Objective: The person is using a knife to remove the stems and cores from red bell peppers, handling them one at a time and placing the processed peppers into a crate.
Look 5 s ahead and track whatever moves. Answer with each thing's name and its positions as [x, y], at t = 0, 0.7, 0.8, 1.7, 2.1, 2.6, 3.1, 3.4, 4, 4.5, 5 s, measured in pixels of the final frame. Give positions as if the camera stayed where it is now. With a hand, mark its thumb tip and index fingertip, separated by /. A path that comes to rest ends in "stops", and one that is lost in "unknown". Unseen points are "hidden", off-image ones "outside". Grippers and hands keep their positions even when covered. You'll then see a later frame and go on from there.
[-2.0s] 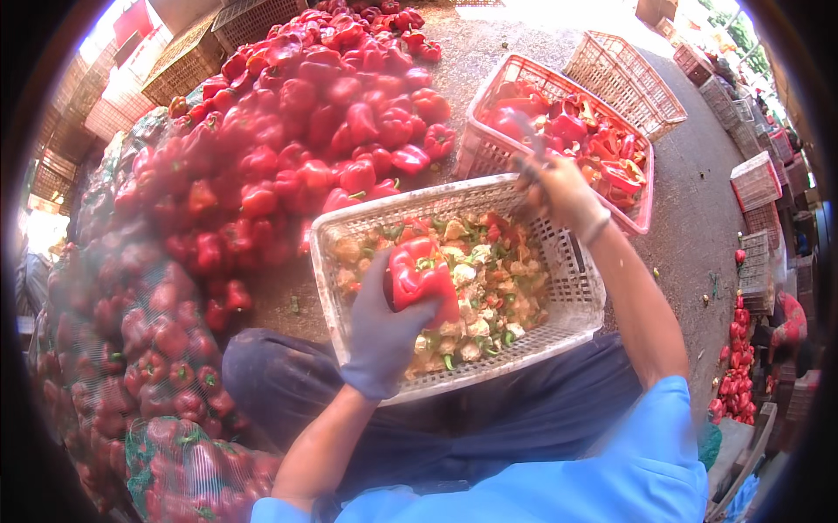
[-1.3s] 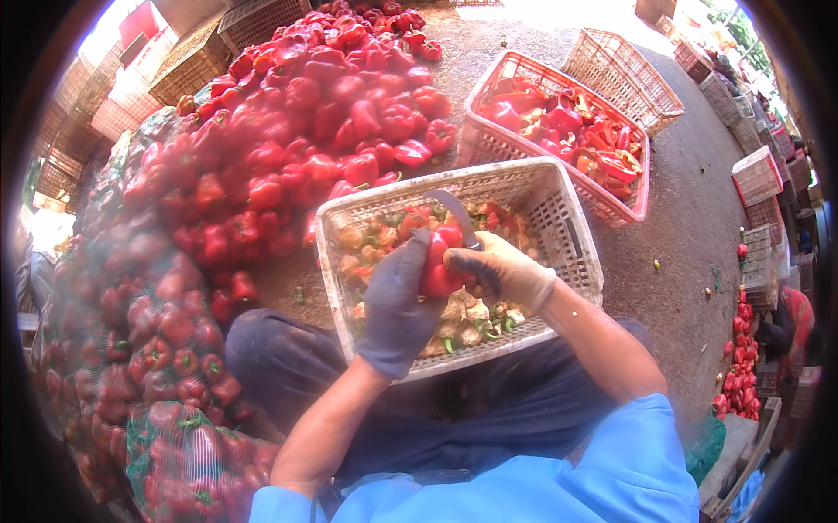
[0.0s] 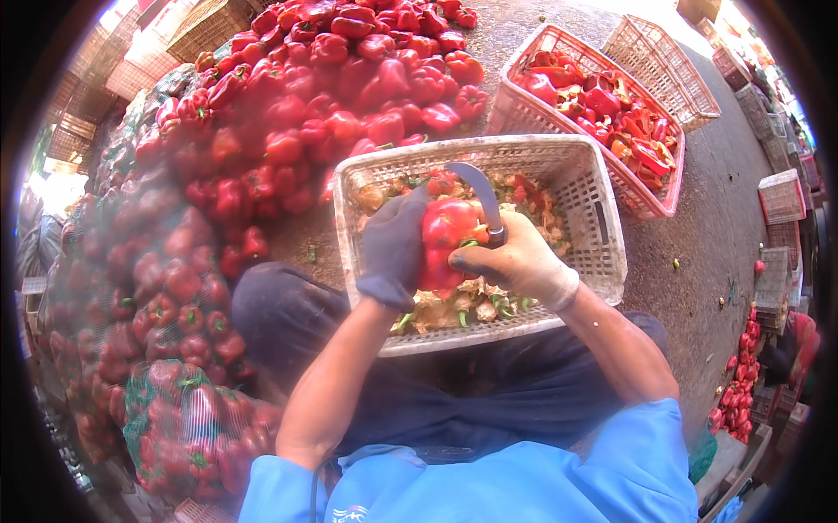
curved knife: [487, 200] [508, 185] [517, 179] [677, 153] [571, 152] [559, 147] [654, 110] [677, 143] [683, 209] [602, 166] [558, 192]
red bell pepper: [448, 239] [435, 237] [431, 235] [561, 74] hidden hidden hidden hidden hidden hidden hidden
red bell pepper: [393, 78] [393, 78] [393, 78] [393, 78] [393, 78] [393, 78] [393, 78] [393, 78] [394, 76] [452, 112] [506, 218]
left hand: [418, 187]/[435, 201] [412, 192]/[420, 198] [404, 198]/[412, 199] [523, 50]/[509, 69] [505, 151]/[511, 168] [506, 161]/[511, 197] [460, 175]/[451, 146] [384, 98]/[357, 88] [390, 72]/[385, 81] [437, 101]/[426, 115] [492, 177]/[477, 168]
right hand: [455, 257]/[447, 235] [473, 231]/[466, 222] [477, 222]/[467, 220] [666, 143]/[642, 148] [533, 193]/[539, 157] [526, 178]/[514, 167] [632, 119]/[628, 114] [657, 154]/[653, 148] [656, 218]/[651, 222] [593, 160]/[573, 173] [539, 202]/[516, 207]

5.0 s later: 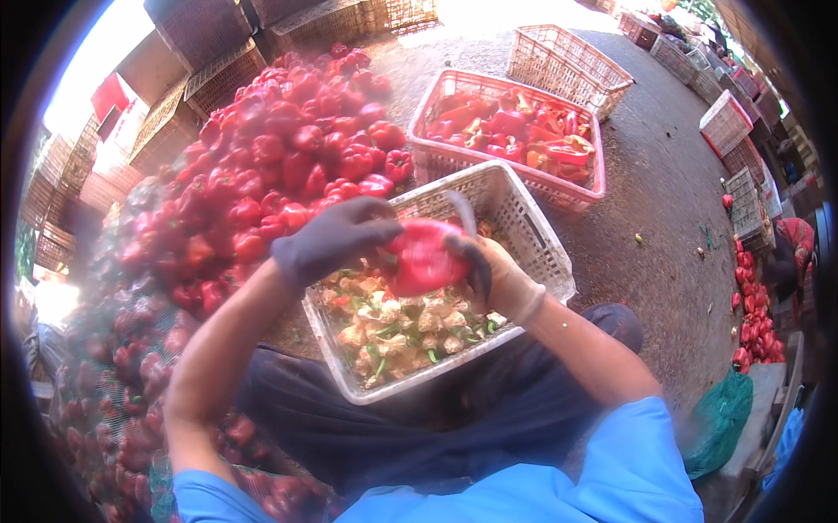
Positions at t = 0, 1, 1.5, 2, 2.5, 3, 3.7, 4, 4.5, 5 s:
curved knife: [467, 220] [445, 250] [417, 259] [435, 236] [471, 205] [633, 110] [489, 208] [425, 241] [447, 219] [522, 198]
red bell pepper: [424, 256] [384, 256] [386, 258] [387, 260] [390, 303] [390, 288] [411, 279] [416, 279] [410, 294] [439, 125]
left hand: [399, 227]/[395, 224] [379, 263]/[346, 243] [390, 266]/[355, 238] [363, 256]/[361, 244] [356, 276]/[387, 265] [373, 276]/[374, 260] [407, 291]/[388, 241] [416, 301]/[392, 248] [403, 289]/[383, 253] [418, 108]/[418, 120]
right hand: [450, 234]/[439, 245] [435, 269]/[442, 222] [420, 283]/[413, 237] [411, 266]/[418, 244] [447, 237]/[447, 223] [605, 118]/[614, 123] [467, 235]/[476, 235] [403, 277]/[413, 277] [433, 244]/[436, 261] [499, 226]/[499, 209]

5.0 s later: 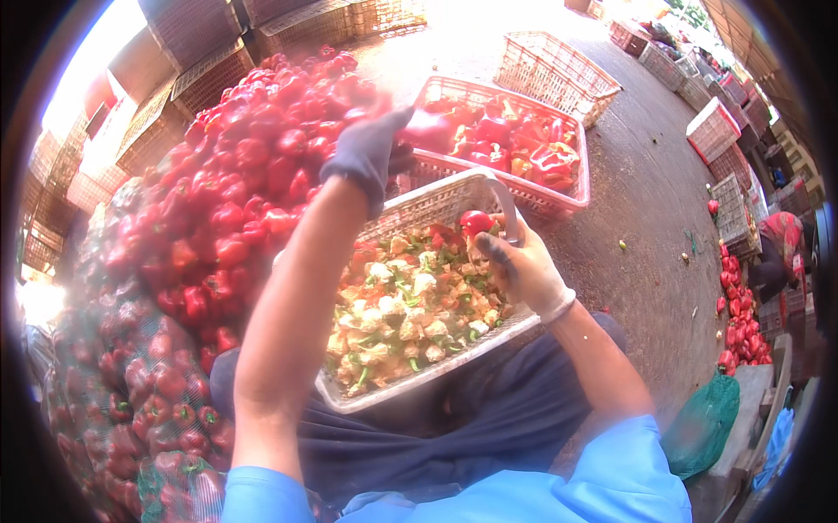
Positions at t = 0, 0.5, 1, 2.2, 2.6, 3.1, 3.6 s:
curved knife: [507, 207] [477, 221] [456, 230] [460, 227] [457, 227] [437, 264] [480, 243]
red bell pepper: [426, 129] [443, 119] stops
left hand: [404, 113]/[403, 125] [444, 245]/[445, 252] [407, 262]/[412, 268] [414, 272]/[419, 273] [413, 282]/[411, 270] [430, 299]/[429, 304] [374, 256]/[382, 265]
right hand: [482, 235]/[483, 217] [451, 265]/[450, 249] [433, 274]/[425, 259] [433, 264]/[430, 255] [432, 259]/[425, 262] [430, 310]/[415, 270] [470, 272]/[469, 271]

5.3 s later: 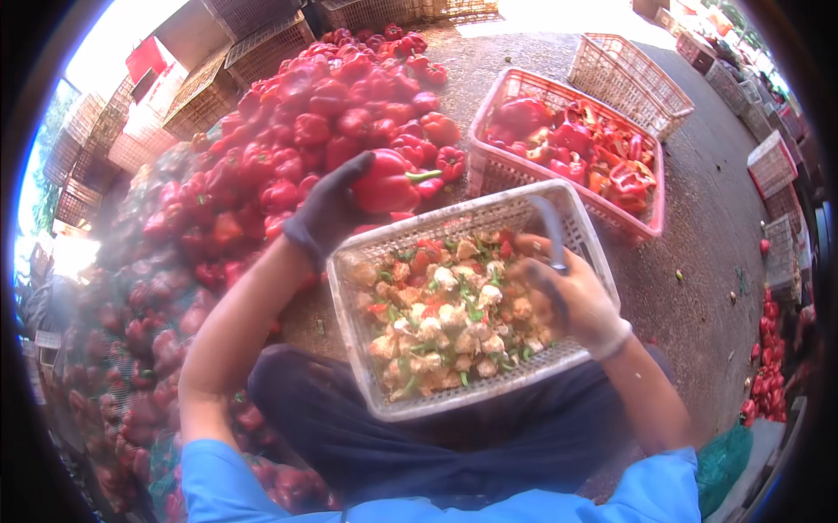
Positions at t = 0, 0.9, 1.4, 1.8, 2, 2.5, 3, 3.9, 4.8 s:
curved knife: [554, 233] [519, 266] [494, 290] [470, 301] [505, 283] [497, 252] [491, 255] [492, 256] [483, 307]
red bell pepper with long stem: [385, 183] [477, 325] [451, 289] [423, 265] [411, 262] [458, 306] [456, 312] [473, 327] [443, 298]
left hand: [366, 152]/[396, 158] [476, 337]/[460, 274] [466, 302]/[433, 258] [427, 271]/[398, 239] [414, 264]/[396, 237] [455, 299]/[447, 269] [451, 298]/[450, 277] [465, 343]/[485, 308] [459, 326]/[412, 253]
right hand: [526, 260]/[523, 245] [502, 301]/[485, 275] [493, 321]/[488, 270] [479, 333]/[473, 297] [487, 313]/[490, 288] [476, 284]/[472, 273] [469, 284]/[470, 277] [474, 284]/[480, 300] [487, 329]/[488, 278]

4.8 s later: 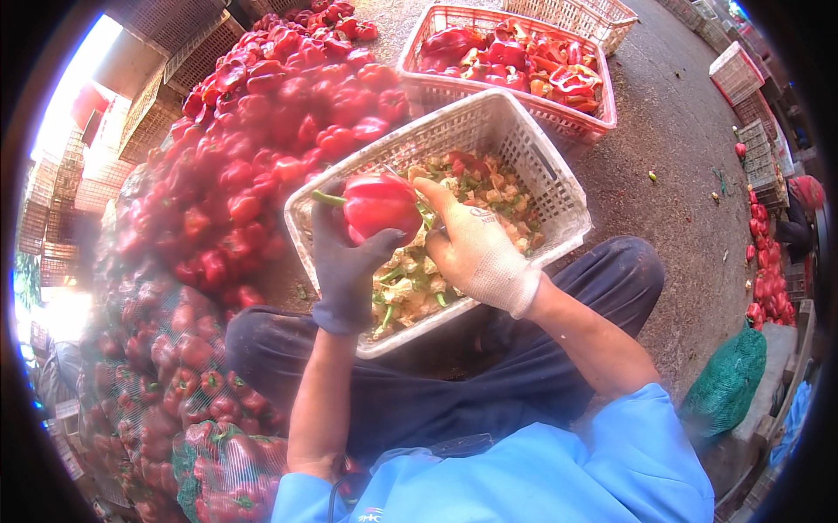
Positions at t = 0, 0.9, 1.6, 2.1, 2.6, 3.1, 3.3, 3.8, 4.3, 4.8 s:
curved knife: [427, 213] [394, 189] [423, 159] [447, 146] [466, 143] [417, 151] [405, 156] [431, 182] [452, 181] [454, 186]
red bell pepper with long stem: [381, 209] [361, 210] [408, 217] [387, 228] [379, 224] [408, 229] [408, 243] [384, 219] [394, 220] [387, 218]
left hand: [401, 232]/[344, 177] [395, 221]/[327, 188] [414, 250]/[378, 174] [391, 226]/[390, 186] [338, 214]/[392, 201] [383, 215]/[418, 208] [376, 214]/[414, 209] [374, 227]/[373, 181] [402, 247]/[384, 189] [409, 244]/[369, 186]
right hand: [435, 233]/[426, 185] [413, 229]/[399, 184] [407, 216]/[407, 179] [416, 202]/[414, 184] [442, 182]/[435, 186] [404, 188]/[420, 187] [392, 192]/[391, 192] [407, 209]/[406, 205] [419, 242]/[413, 195] [422, 242]/[422, 183]

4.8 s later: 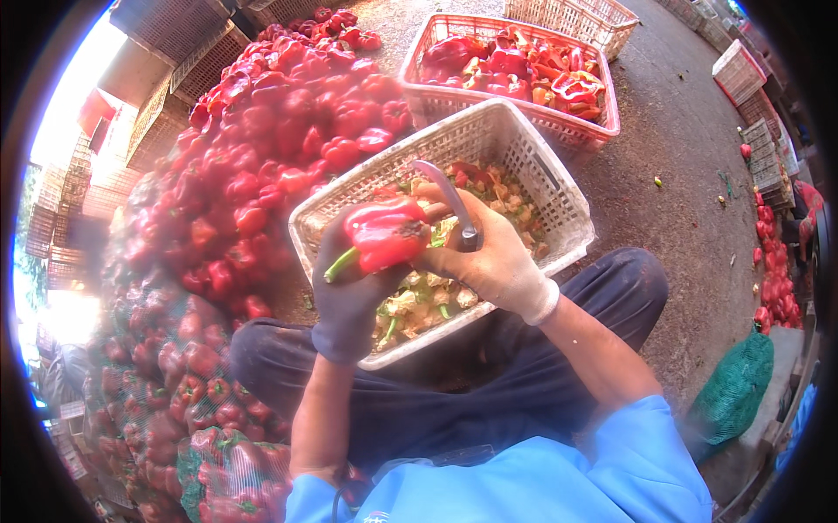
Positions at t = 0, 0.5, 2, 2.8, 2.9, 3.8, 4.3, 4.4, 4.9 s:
curved knife: [453, 200] [399, 242] [418, 194] [421, 172] [416, 180] [508, 160] [551, 74] [487, 121] [418, 183]
red bell pepper with long stem: [386, 233] [367, 224] [406, 241] [403, 227] [400, 229] [376, 225] [393, 225] [395, 229] [405, 231]
left hand: [408, 259]/[369, 202] [395, 243]/[346, 206] [421, 269]/[394, 221] [413, 241]/[396, 207] [417, 243]/[396, 206] [334, 219]/[379, 206] [370, 223]/[386, 201] [379, 226]/[385, 199] [419, 246]/[390, 202]
right hand: [421, 257]/[422, 197] [418, 259]/[412, 189] [403, 244]/[402, 218] [397, 205]/[399, 196] [396, 218]/[398, 195] [484, 181]/[482, 189] [545, 93]/[537, 99] [485, 144]/[486, 161] [400, 214]/[425, 235]

